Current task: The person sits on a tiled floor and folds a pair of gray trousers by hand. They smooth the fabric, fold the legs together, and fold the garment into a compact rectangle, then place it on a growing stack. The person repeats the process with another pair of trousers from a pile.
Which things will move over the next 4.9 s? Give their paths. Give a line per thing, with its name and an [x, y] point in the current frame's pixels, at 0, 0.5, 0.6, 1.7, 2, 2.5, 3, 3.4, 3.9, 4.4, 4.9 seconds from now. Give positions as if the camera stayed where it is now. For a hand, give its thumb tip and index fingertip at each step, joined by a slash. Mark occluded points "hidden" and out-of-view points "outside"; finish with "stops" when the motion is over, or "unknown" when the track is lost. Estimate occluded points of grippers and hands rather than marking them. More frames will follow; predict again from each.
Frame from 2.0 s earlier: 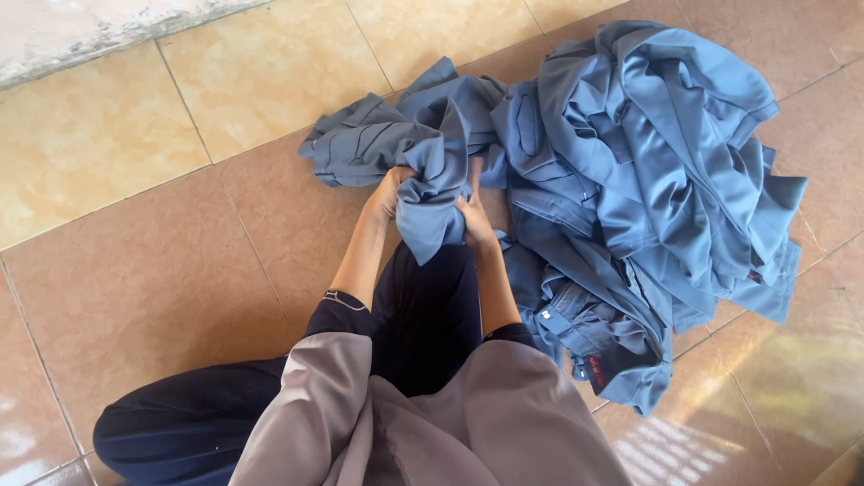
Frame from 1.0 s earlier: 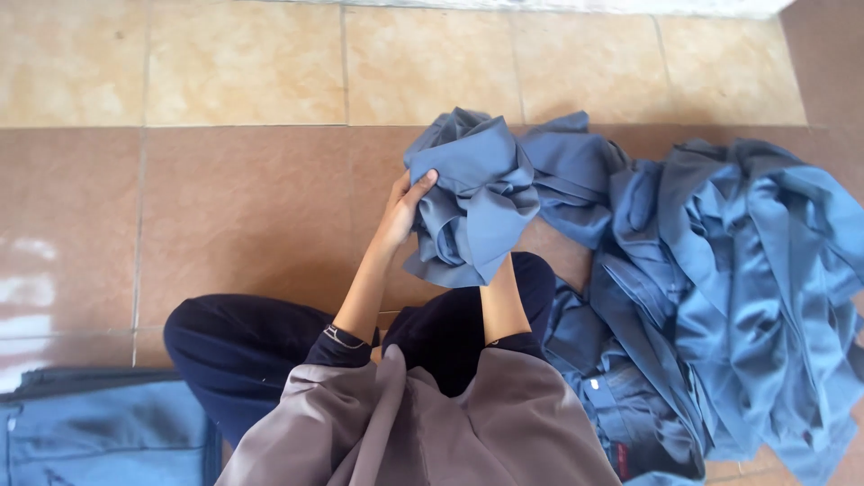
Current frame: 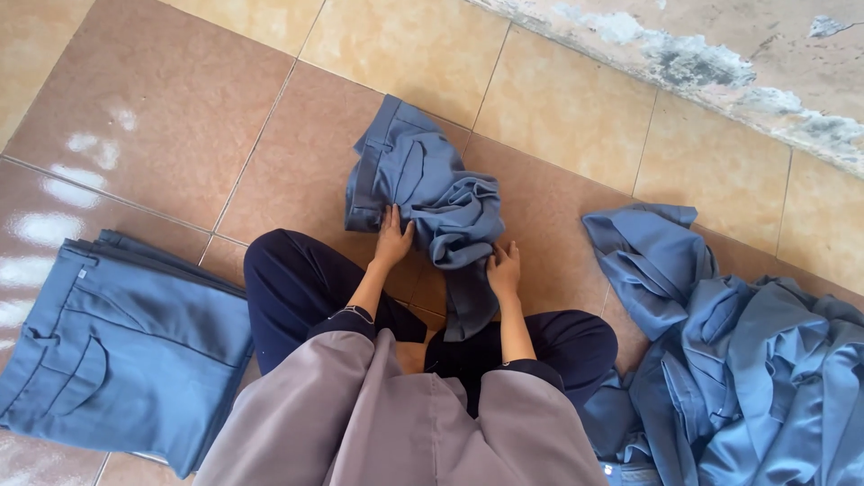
blue-gray trousers: [432, 196] [433, 201] [432, 202] [474, 221] [472, 222] [475, 221] [475, 225] [476, 227] [488, 230] [496, 239] [494, 249]
left hand: [413, 225]/[396, 204] [365, 208]/[348, 190] [362, 209]/[340, 200] [470, 285]/[471, 285] [455, 278]/[460, 267] [431, 304]/[436, 272] [399, 223]/[386, 219] [405, 222]/[397, 217] [428, 222]/[420, 221] [461, 211]/[463, 213] [403, 173]/[410, 200]
right hand: [491, 256]/[494, 244] [471, 251]/[494, 239] [452, 266]/[493, 239] [497, 258]/[503, 252] [535, 272]/[542, 275] [455, 258]/[454, 247] [487, 246]/[492, 238] [494, 256]/[501, 241] [492, 251]/[515, 226] [491, 245]/[488, 233] [562, 274]/[548, 262]

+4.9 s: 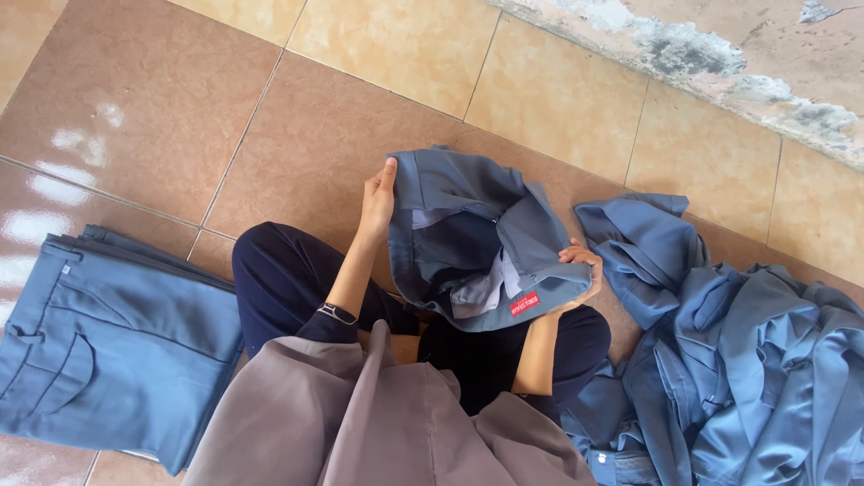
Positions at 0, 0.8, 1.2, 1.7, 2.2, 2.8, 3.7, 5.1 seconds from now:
blue-gray trousers: [483, 236] [476, 232] [464, 229] [460, 223] [462, 224] [520, 165] [455, 201] [502, 192]
left hand: [391, 161]/[400, 189] [471, 243]/[475, 193] [442, 206]/[466, 203] [426, 191]/[448, 205] [402, 180]/[430, 193] [380, 153]/[406, 155] [422, 207]/[421, 198] [327, 138]/[341, 138]
right hand: [551, 260]/[537, 248] [489, 223]/[487, 210] [495, 231]/[490, 209] [499, 241]/[494, 207] [529, 212]/[535, 195] [643, 187]/[656, 171] [476, 214]/[479, 211] [686, 248]/[693, 234]

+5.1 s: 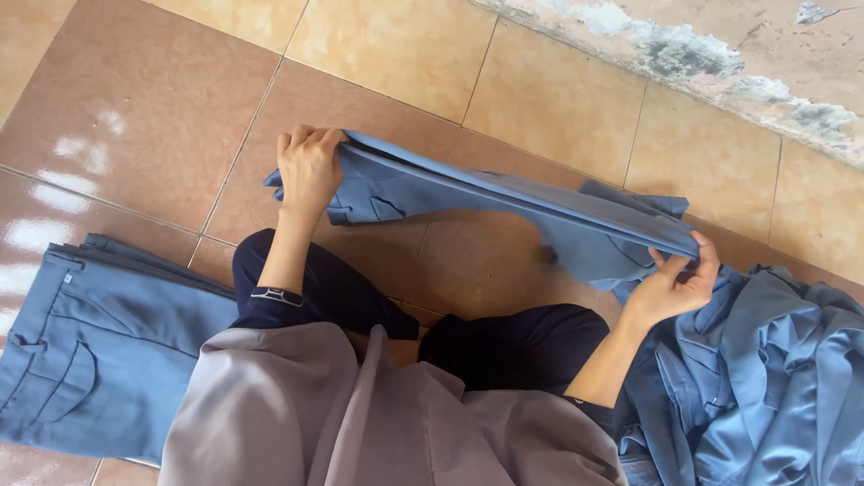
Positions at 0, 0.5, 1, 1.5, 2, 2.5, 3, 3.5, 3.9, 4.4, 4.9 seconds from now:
blue-gray trousers: [499, 196] [473, 227] [514, 99] [431, 168] [428, 171] [417, 167] [378, 173] [375, 173] [361, 160] [344, 158] [339, 163]
left hand: [325, 144]/[339, 144] [308, 142]/[316, 130] unknown
right hand: [685, 250]/[691, 236] [613, 258]/[620, 259] [721, 193]/[726, 188] [505, 247]/[511, 248] [510, 270]/[522, 236] [517, 263]/[549, 229] [512, 258]/[517, 237] [511, 259]/[515, 250] [508, 264]/[527, 236] [512, 256]/[550, 230] [513, 235]/[541, 240]

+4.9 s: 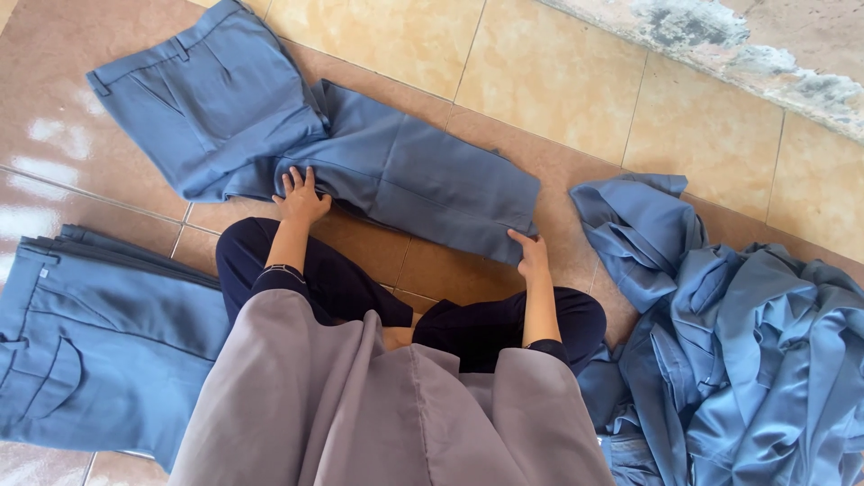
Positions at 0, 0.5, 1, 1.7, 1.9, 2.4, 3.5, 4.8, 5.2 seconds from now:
blue-gray trousers: [324, 149] [324, 149] [325, 149] [325, 150] [325, 151] [328, 151] [339, 153] [361, 147] [361, 147]
left hand: [325, 198]/[309, 169] [325, 200]/[308, 169] [326, 201]/[314, 170] [325, 201]/[313, 170] [325, 201]/[313, 169] [334, 207]/[324, 171] [344, 209]/[346, 185] [381, 213]/[356, 179] [404, 228]/[402, 202]
right hand: [507, 221]/[536, 226] [494, 236]/[495, 219] [527, 232]/[539, 248] [497, 239]/[513, 218] [506, 241]/[535, 227] [537, 239]/[539, 239] [564, 231]/[565, 245] [504, 233]/[512, 218] [483, 238]/[499, 216]

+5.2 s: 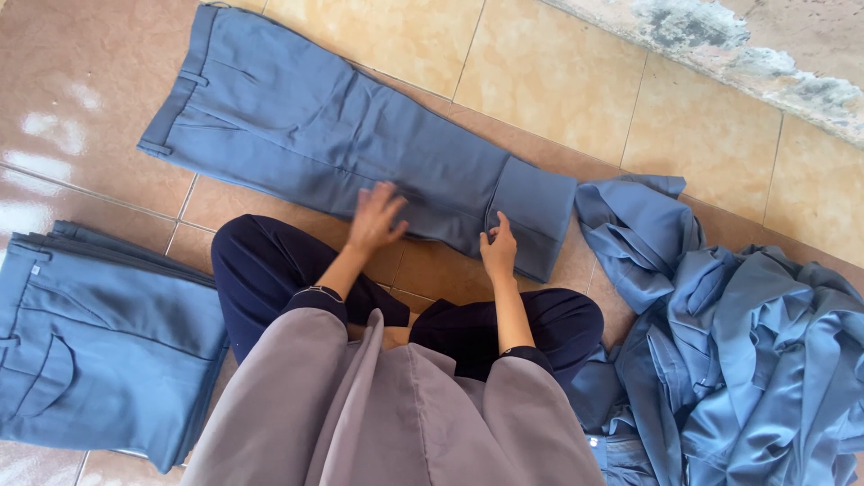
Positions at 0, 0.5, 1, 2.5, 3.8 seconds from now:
blue-gray trousers: [362, 142] [361, 141] [363, 144] [344, 137] [338, 137]
left hand: [405, 224]/[403, 199] [428, 247]/[439, 236] [444, 261]/[462, 246] [397, 189]/[396, 184] [365, 198]/[358, 174]
right hand: [484, 236]/[500, 213] [508, 221]/[519, 212] [511, 219]/[517, 216] [492, 234]/[514, 220] [490, 224]/[500, 222]

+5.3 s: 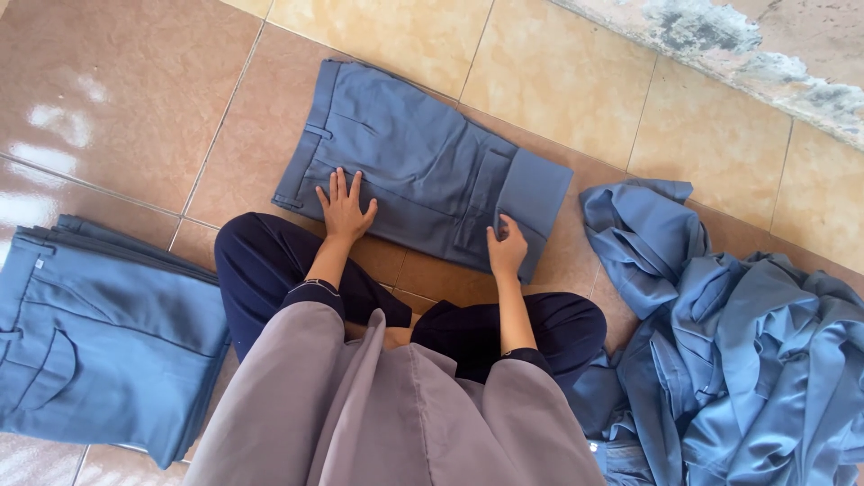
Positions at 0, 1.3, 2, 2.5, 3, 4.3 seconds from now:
blue-gray trousers: [419, 165] [410, 162] [403, 159] [386, 156] [399, 147] [433, 168]
left hand: [374, 201]/[359, 171] [435, 208]/[429, 204] [352, 174]/[348, 171] [287, 158]/[282, 155] [326, 183]/[304, 167] [439, 275]/[449, 241]
right hand: [491, 229]/[502, 216] [462, 230]/[472, 219] [465, 231]/[482, 213] [431, 260]/[444, 217] [460, 240]/[455, 223] [478, 253]/[480, 219]

